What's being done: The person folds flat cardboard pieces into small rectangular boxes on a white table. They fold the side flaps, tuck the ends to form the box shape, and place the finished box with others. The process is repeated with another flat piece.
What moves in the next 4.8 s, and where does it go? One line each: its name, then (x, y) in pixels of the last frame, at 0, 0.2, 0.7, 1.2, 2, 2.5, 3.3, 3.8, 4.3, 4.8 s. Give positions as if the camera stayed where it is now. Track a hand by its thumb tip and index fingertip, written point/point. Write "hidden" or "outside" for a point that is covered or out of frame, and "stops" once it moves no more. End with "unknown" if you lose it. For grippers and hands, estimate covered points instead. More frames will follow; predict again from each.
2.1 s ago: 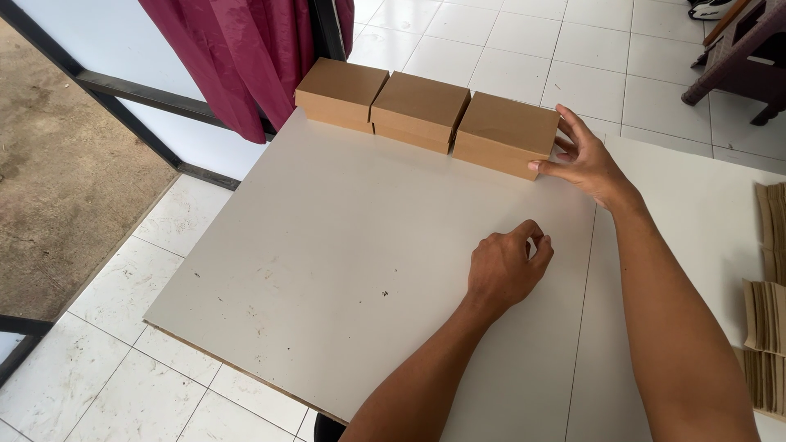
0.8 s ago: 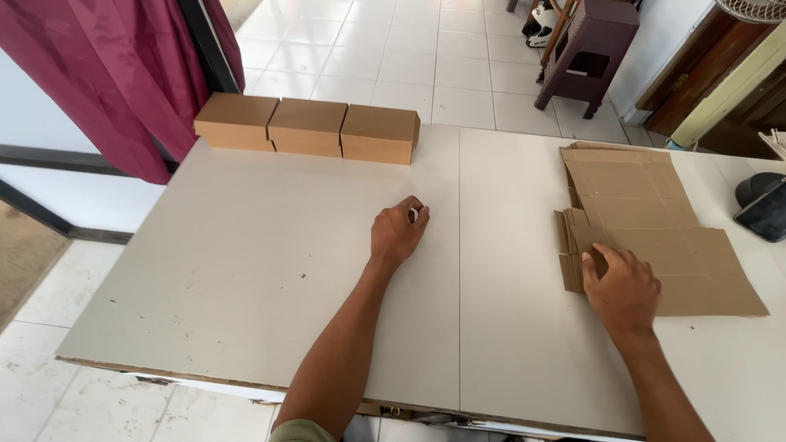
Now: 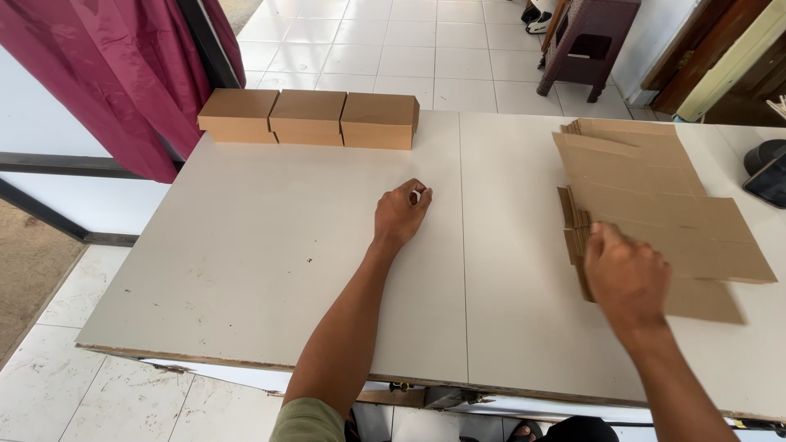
flat brown cardboard box blank: (655, 215) (518, 279) (470, 253) (472, 225) (485, 225) (490, 227) (488, 228) (486, 228) stops
left hand: (426, 192)/(425, 202) (423, 191)/(425, 199) (439, 208)/(443, 201) (457, 224)/(462, 202) (455, 215)/(462, 187) (474, 232)/(481, 208) (475, 233)/(478, 208) (473, 233)/(478, 209) (473, 234)/(477, 210) (456, 221)/(468, 196)
right hand: (599, 232)/(604, 247) (473, 292)/(471, 276) (456, 292)/(459, 253) (483, 220)/(495, 197) (491, 220)/(509, 191) (492, 218)/(507, 187) (501, 216)/(519, 190) (517, 212)/(522, 196) (515, 205)/(516, 191) (548, 211)/(547, 190)

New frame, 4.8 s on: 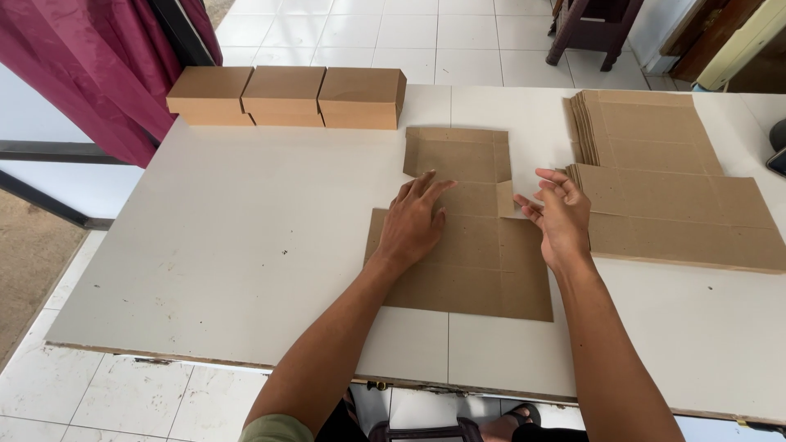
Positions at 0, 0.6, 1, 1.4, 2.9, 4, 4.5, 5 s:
flat brown cardboard box blank: (461, 223) (458, 224) (457, 221) (458, 220) (456, 216) (462, 216) (464, 208) (467, 209)
left hand: (439, 211)/(452, 183) (462, 223)/(459, 196) (465, 220)/(457, 193) (465, 218)/(457, 191) (452, 225)/(457, 215) (414, 203)/(401, 190) (434, 208)/(443, 188) (440, 216)/(436, 178)
right hand: (540, 198)/(539, 174) (493, 205)/(487, 187) (472, 215)/(480, 190) (470, 227)/(483, 209) (478, 217)/(484, 218) (512, 200)/(516, 198) (503, 203)/(513, 195) (488, 228)/(508, 200)

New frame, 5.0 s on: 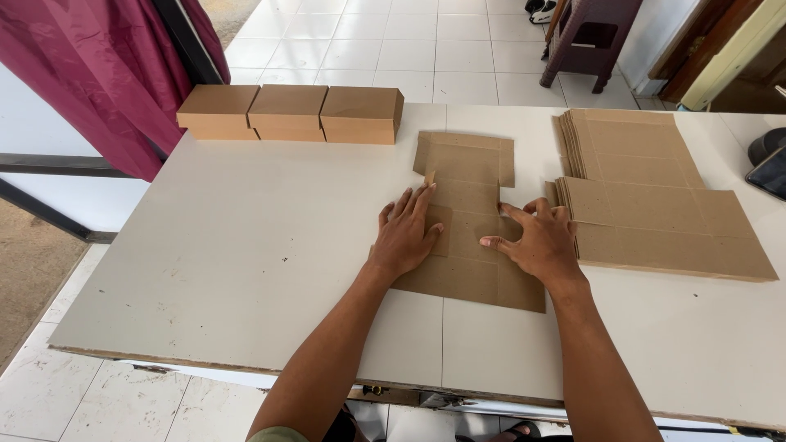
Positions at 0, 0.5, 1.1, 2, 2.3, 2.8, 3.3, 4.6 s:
left hand: (437, 225)/(433, 188) (448, 224)/(433, 195) (454, 222)/(433, 195) (456, 221)/(431, 189) (447, 224)/(434, 195) (448, 223)/(431, 191) (445, 214)/(432, 186) (392, 205)/(381, 236)
right hand: (483, 237)/(503, 210) (505, 208)/(523, 167) (461, 235)/(468, 212) (495, 287)/(514, 244) (504, 260)/(529, 219) (461, 338)/(472, 292) (490, 251)/(490, 232) (463, 222)/(461, 202)

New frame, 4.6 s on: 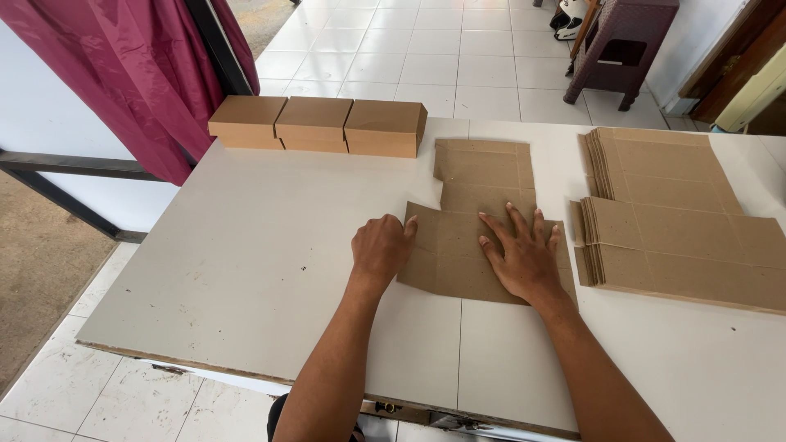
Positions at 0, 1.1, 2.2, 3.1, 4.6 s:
left hand: (412, 218)/(399, 249) (480, 264)/(470, 232) (457, 312)/(491, 284) (440, 294)/(449, 263) (399, 265)/(401, 231)
right hand: (483, 238)/(482, 217) (484, 239)/(483, 218) (486, 242)/(485, 219) (471, 303)/(467, 264) (493, 256)/(491, 234)

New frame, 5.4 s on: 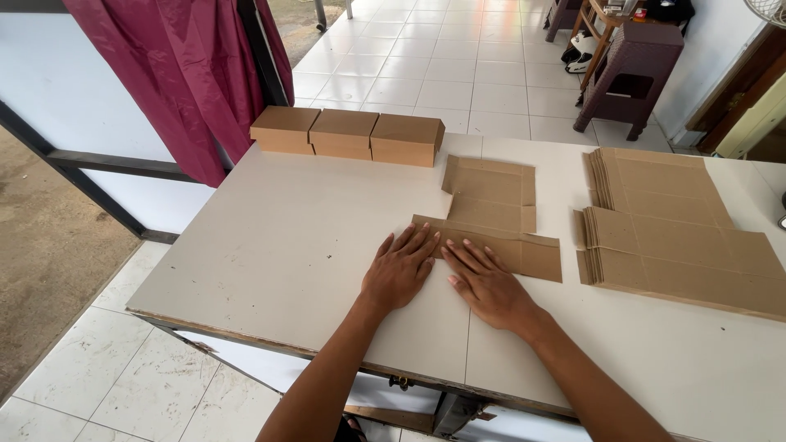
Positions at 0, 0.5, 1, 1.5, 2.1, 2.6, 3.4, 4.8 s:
left hand: (431, 259)/(437, 238) (430, 261)/(434, 247) (420, 261)/(436, 248) (445, 288)/(453, 266) (451, 284)/(459, 252) (456, 278)/(458, 265) (506, 252)/(508, 229) (489, 250)/(501, 215)
right hand: (453, 279)/(442, 255) (542, 301)/(538, 274) (565, 298)/(580, 258) (558, 298)/(556, 273) (482, 350)/(493, 304) (554, 272)/(562, 254) (508, 277)/(504, 276) (476, 245)/(504, 229)

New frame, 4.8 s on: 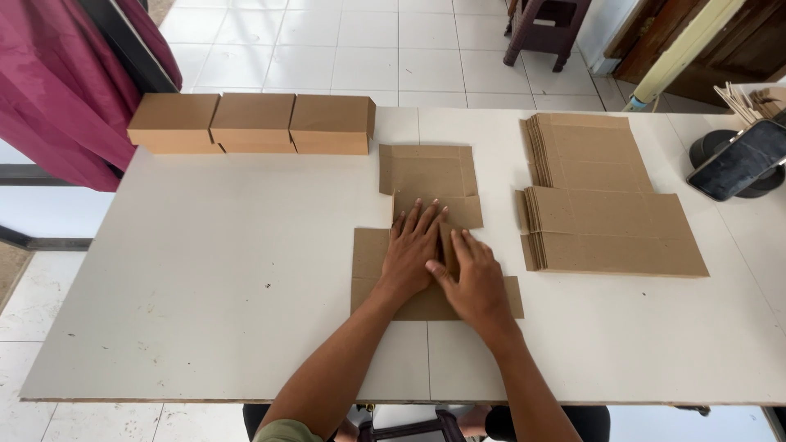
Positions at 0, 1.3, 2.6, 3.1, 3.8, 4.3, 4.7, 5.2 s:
left hand: (438, 252)/(447, 212) (465, 259)/(466, 233) (441, 236)/(438, 213) (442, 235)/(438, 215) (445, 238)/(440, 220) (442, 237)/(438, 220) (439, 238)/(436, 218) (429, 222)/(424, 201)
right hand: (426, 259)/(452, 231) (471, 230)/(477, 217) (442, 228)/(454, 240) (469, 206)/(482, 190) (439, 193)/(451, 174) (443, 213)/(453, 196) (441, 222)/(440, 212) (442, 203)/(441, 186)

